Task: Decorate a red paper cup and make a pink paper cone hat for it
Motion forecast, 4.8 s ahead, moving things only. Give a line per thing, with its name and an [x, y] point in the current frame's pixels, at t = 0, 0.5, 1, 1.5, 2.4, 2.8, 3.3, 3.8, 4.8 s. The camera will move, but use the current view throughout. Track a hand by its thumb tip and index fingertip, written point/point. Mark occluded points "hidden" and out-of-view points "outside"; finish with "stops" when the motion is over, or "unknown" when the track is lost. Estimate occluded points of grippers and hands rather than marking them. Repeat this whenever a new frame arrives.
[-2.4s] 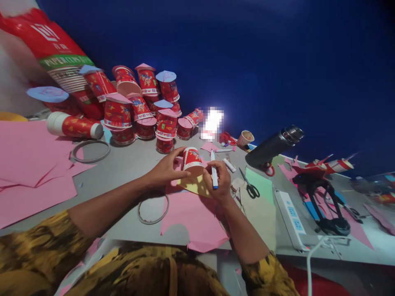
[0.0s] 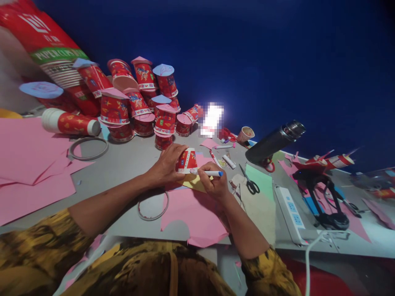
right hand: [200, 169]/[199, 174] [202, 168]/[201, 172] [204, 168]/[202, 174] [205, 167]/[204, 172] [196, 174]/[193, 170] [206, 167]/[206, 162] [204, 168]/[202, 171] stops

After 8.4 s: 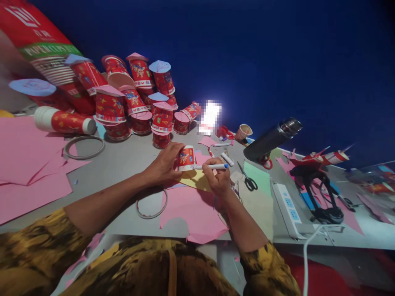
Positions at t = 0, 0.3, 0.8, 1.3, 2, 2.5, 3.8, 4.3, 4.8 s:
white marker with blue end: [212, 166] [211, 166] [216, 165] [206, 170] [202, 170] [202, 172] [200, 173] [204, 170] [204, 170]
right hand: [204, 164]/[203, 169] [203, 165]/[203, 169] [207, 162]/[206, 167] [197, 169]/[197, 170] [193, 170]/[193, 171] [193, 170]/[192, 171] [193, 172]/[191, 173] [196, 169]/[195, 171] [196, 169]/[196, 171]

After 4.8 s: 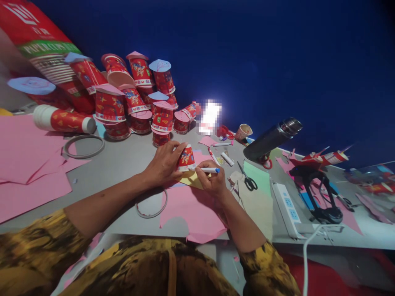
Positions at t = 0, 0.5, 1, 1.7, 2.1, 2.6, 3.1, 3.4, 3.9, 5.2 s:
white marker with blue end: [204, 169] [205, 170] [206, 169] [201, 170] [212, 164] [216, 165] [224, 161] [217, 159] [201, 154] [204, 166]
white marker with red tip: [214, 156] [214, 156] [214, 156] [214, 156] [214, 156] [214, 156] [214, 156] [214, 156] [214, 156] [222, 149]
left hand: [183, 169]/[188, 145] [182, 169]/[188, 145] [179, 169]/[189, 145] [183, 169]/[188, 143] [186, 166]/[188, 143] [181, 168]/[188, 144] [186, 167]/[187, 143] [181, 151]/[191, 149] [183, 157]/[190, 150] [190, 170]/[184, 147]
right hand: [197, 168]/[196, 171] [197, 168]/[196, 170] [197, 167]/[198, 169] [196, 170]/[193, 167] [205, 164]/[206, 160] [209, 161]/[206, 163] [219, 155]/[217, 159] [209, 157]/[207, 154] [195, 172]/[195, 159] [213, 160]/[216, 160]

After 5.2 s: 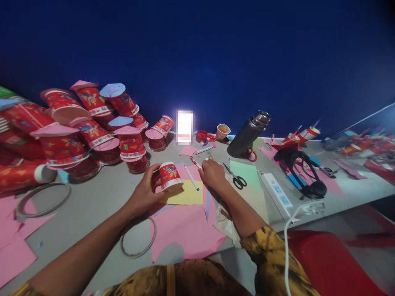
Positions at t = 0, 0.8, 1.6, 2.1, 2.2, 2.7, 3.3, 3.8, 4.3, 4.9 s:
white marker with red tip: [197, 164] [195, 169] [189, 180] [188, 180] [188, 180] [191, 177] [189, 183] [189, 182] [196, 173] [191, 179]
right hand: [199, 169]/[202, 167] [194, 183]/[191, 175] [187, 193]/[184, 191] [186, 191]/[184, 192] [185, 191]/[184, 193] [190, 186]/[188, 190] [184, 191]/[183, 196] [184, 192]/[184, 196] [196, 180]/[193, 183] [188, 186]/[186, 189]

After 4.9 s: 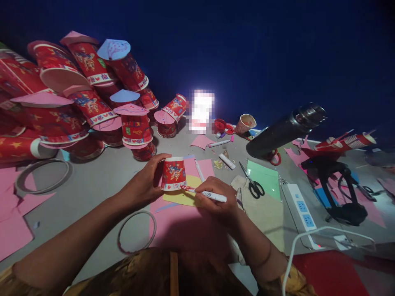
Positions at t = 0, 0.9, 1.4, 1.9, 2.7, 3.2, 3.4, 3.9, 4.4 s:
white marker with red tip: [206, 194] [205, 192] [206, 191] [209, 192] [201, 181] [199, 202] [199, 205] stops
left hand: [174, 187]/[170, 157] [175, 189]/[170, 157] [175, 187]/[170, 157] [176, 187]/[171, 157] [181, 193]/[175, 149] [172, 184]/[174, 153] [174, 185]/[174, 155] stops
right hand: [198, 191]/[195, 195] [197, 191]/[194, 194] [198, 190]/[194, 191] [201, 191]/[197, 191] [196, 186]/[193, 189] [192, 200]/[186, 194] [192, 202]/[185, 202] [187, 202]/[180, 204] [188, 201]/[181, 204]

